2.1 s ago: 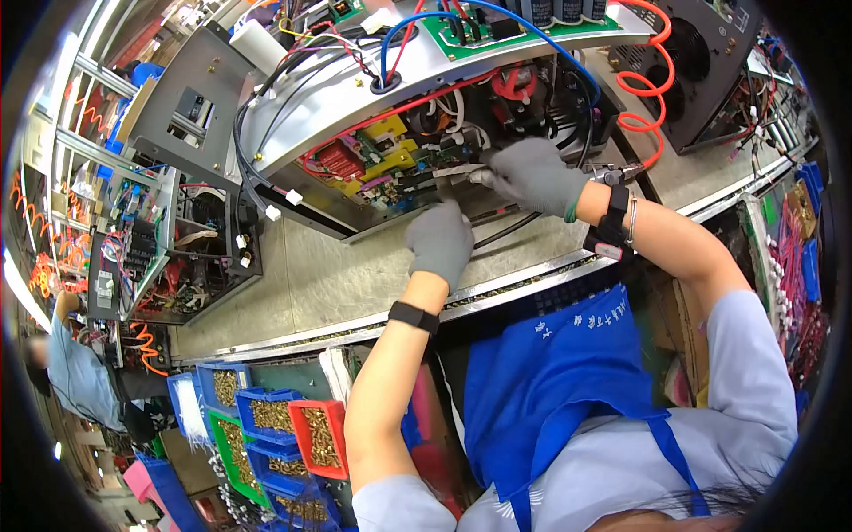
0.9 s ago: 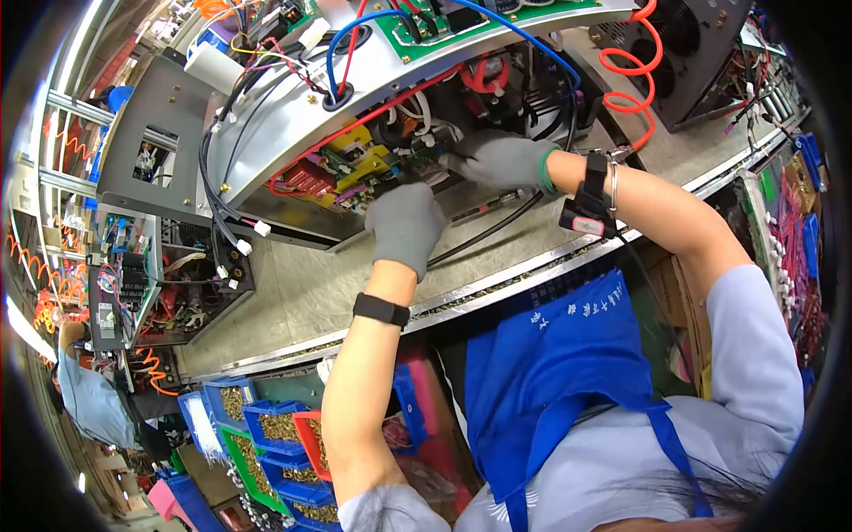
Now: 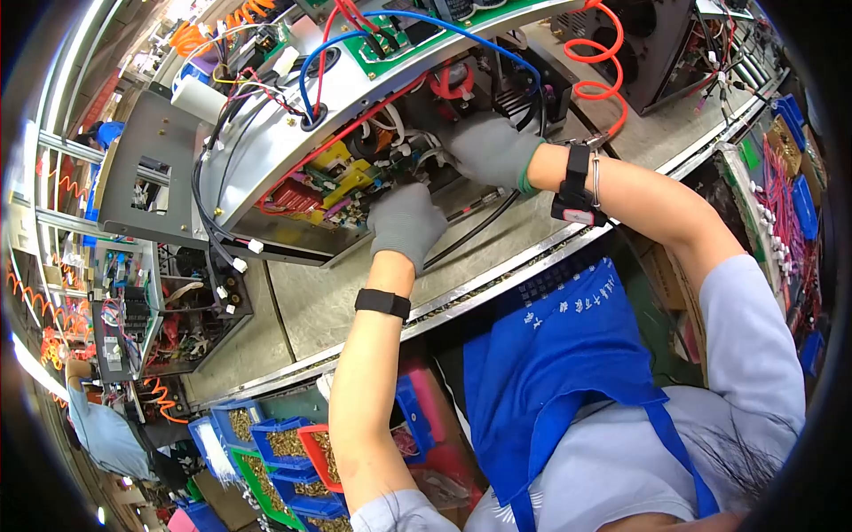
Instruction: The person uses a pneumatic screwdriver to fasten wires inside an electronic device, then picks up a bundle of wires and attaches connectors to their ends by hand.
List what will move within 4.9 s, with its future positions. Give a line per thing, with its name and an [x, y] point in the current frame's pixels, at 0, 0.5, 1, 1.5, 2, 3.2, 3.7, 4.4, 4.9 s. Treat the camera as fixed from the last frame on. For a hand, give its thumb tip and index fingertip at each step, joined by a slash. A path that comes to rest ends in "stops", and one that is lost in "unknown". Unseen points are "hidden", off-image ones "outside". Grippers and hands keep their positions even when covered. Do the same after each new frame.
silver pneumatic screwdriver: [559, 142] [559, 142] [559, 142] [559, 142] [537, 173] [583, 282] [505, 343] [471, 297] [480, 285]
left hand: [431, 211]/[415, 210] [428, 218]/[423, 212] [444, 214]/[429, 209] [441, 232]/[414, 215] [525, 330]/[509, 305] [549, 298]/[563, 289] [428, 299]/[484, 306] [420, 268]/[395, 242] [410, 239]/[390, 201]
right hand: [459, 155]/[460, 153] [465, 165]/[462, 161] [469, 171]/[463, 168] [481, 180]/[486, 161] [579, 178]/[559, 142] [607, 310]/[602, 244] [543, 316]/[507, 366] [460, 294]/[464, 304] [479, 258]/[469, 289]

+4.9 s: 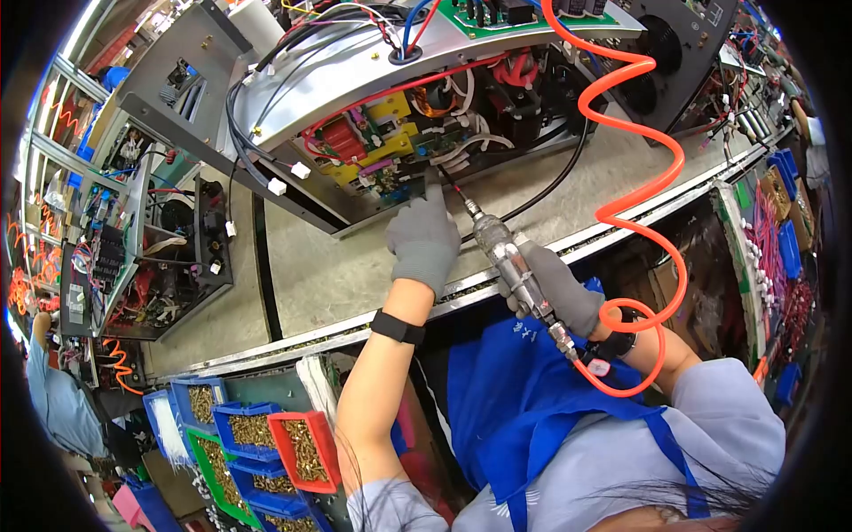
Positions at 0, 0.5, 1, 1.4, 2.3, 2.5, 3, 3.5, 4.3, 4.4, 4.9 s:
silver pneumatic screwdriver: [513, 266] [509, 248] [517, 250] [556, 306] [561, 320] [566, 328] [577, 332] [584, 320] [607, 308] [626, 302] [685, 282]
left hand: [440, 217]/[424, 176] [439, 218]/[429, 178] [447, 224]/[435, 205] [434, 236]/[406, 219] [363, 157]/[354, 165] [312, 144]/[324, 168] [366, 159]/[338, 167] [398, 159]/[361, 169] [469, 153]/[429, 173] [478, 141]/[430, 167] [476, 157]/[432, 169]
right hand: [518, 238]/[501, 270] [505, 238]/[503, 256] [512, 234]/[510, 257] [571, 294]/[541, 317] [582, 330]/[546, 331] [586, 338]/[552, 338] [602, 346]/[568, 346] [607, 332]/[572, 332] [629, 324]/[596, 319] [646, 318]/[614, 312] [712, 283]/[675, 285]

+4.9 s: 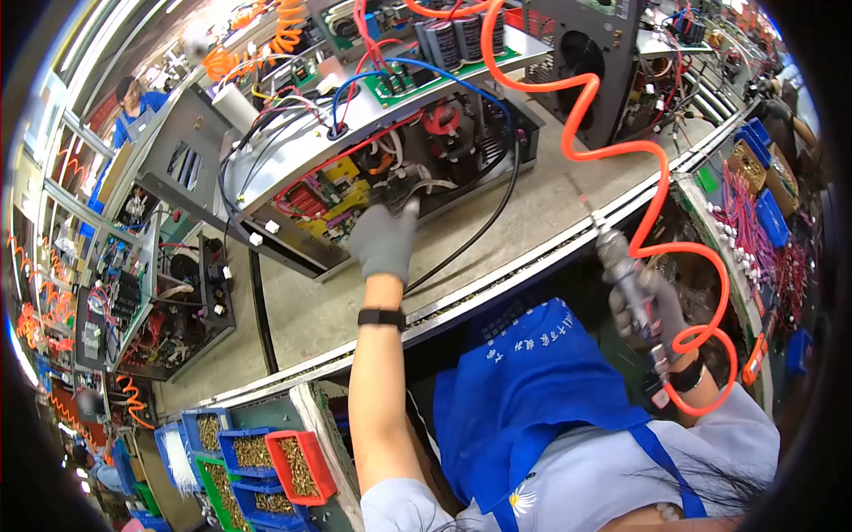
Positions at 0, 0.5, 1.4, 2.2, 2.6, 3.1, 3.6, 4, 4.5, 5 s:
silver pneumatic screwdriver: [626, 277] [700, 228] [508, 340] [422, 322] [406, 307] [399, 304] [389, 313] [391, 314] [395, 311] [400, 317]
red wire with terminal: [322, 169] [322, 169] [322, 169] [322, 169] [322, 169] [322, 169] [322, 169] [322, 169] [316, 174] [325, 196]
left hand: [415, 201]/[384, 216] [431, 331]/[424, 334] [459, 308]/[471, 294] [434, 355]/[448, 343] [328, 262]/[335, 260] [329, 227]/[337, 225] [330, 227]/[339, 224] [329, 227]/[336, 224] [335, 230]/[341, 228] [333, 240]/[342, 237]
right hand: [648, 270]/[614, 281] [720, 223]/[699, 218] [524, 366]/[494, 339] [409, 339]/[400, 327] [397, 321]/[397, 313] [392, 309]/[389, 312] [379, 314]/[378, 315] [382, 316]/[381, 318] [385, 315]/[386, 318] [390, 331]/[392, 321]

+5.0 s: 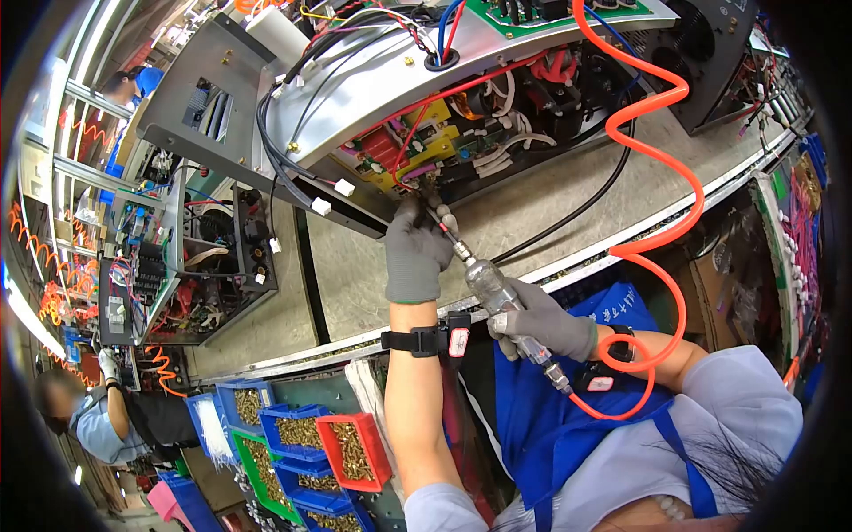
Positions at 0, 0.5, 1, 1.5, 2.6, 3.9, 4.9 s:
silver pneumatic screwdriver: [501, 303] [538, 304] [572, 311] [589, 316] [561, 318] [509, 284] [515, 290]
thick black cable with ring terminal: [600, 194] [600, 194] [600, 194] [571, 176] [547, 157] [547, 180] [556, 184]
red wire with terminal: [405, 144] [400, 152] [399, 171] [406, 177] [408, 176] [430, 177] [434, 174]
left hand: [409, 198]/[418, 193] [431, 194]/[420, 196] [448, 239]/[443, 233] [447, 260]/[444, 258] [408, 216]/[409, 207] [419, 200]/[399, 187] [423, 208]/[409, 195]
right hand: [492, 323]/[486, 305] [543, 333]/[519, 304] [577, 351]/[547, 299] [599, 359]/[561, 304] [578, 365]/[539, 316] [504, 316]/[495, 282] [510, 325]/[503, 290]

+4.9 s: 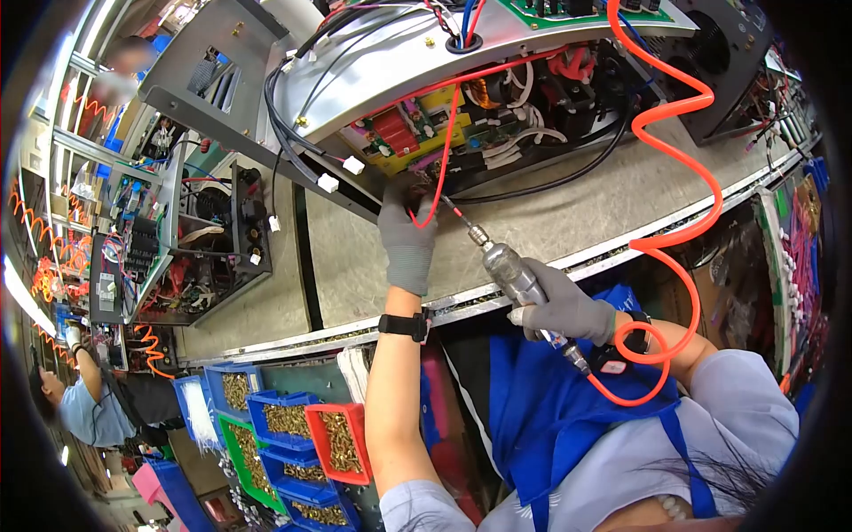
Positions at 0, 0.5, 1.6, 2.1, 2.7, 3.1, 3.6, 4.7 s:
red wire with terminal: [446, 160] [452, 154] [476, 153] [480, 152] [478, 156] [479, 160] [353, 147] [384, 136]
left hand: [428, 195]/[415, 181] [427, 194]/[413, 175] [420, 181]/[404, 168] [429, 186]/[418, 187] [419, 205]/[404, 166] [413, 228]/[401, 211] [401, 224]/[399, 209] [405, 165]/[399, 166]
right hand: [513, 320]/[506, 283] [515, 318]/[505, 279] [523, 315]/[514, 283] [521, 306]/[515, 285] [524, 291]/[506, 279] [524, 289]/[506, 279] [522, 290]/[507, 280] [515, 307]/[513, 286]

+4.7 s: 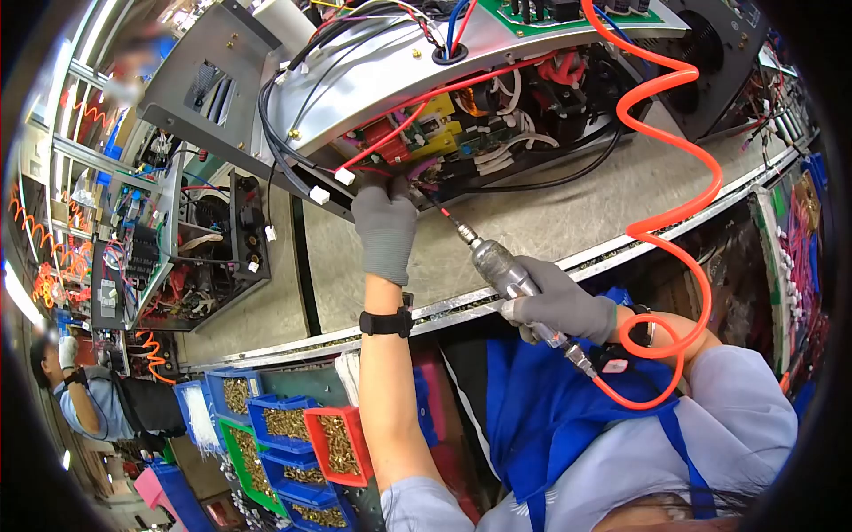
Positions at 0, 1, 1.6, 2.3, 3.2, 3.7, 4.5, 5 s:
silver pneumatic screwdriver: [510, 279] [485, 291] [476, 296] [473, 298] [470, 294] [479, 292] [527, 306] [712, 289]
thick black cable with ring terminal: [567, 180] [567, 180] [567, 180] [567, 180] [567, 180] [567, 180] [532, 186] [642, 146]
red wire with terminal: [377, 145] [392, 154] [394, 156] [396, 158] [391, 146] [385, 153] [383, 145] [383, 145]
left hand: [398, 173]/[392, 174] [434, 191]/[397, 174] [429, 190]/[402, 171] [430, 190]/[402, 172] [426, 191]/[396, 174] [428, 200]/[424, 195] [431, 188]/[422, 194] [565, 207]/[547, 163]
right hand: [506, 312]/[505, 291] [483, 307]/[472, 300] [477, 308]/[463, 297] [461, 320]/[461, 300] [456, 316]/[457, 297] [466, 303]/[462, 286] [518, 327]/[511, 306] [722, 284]/[699, 290]

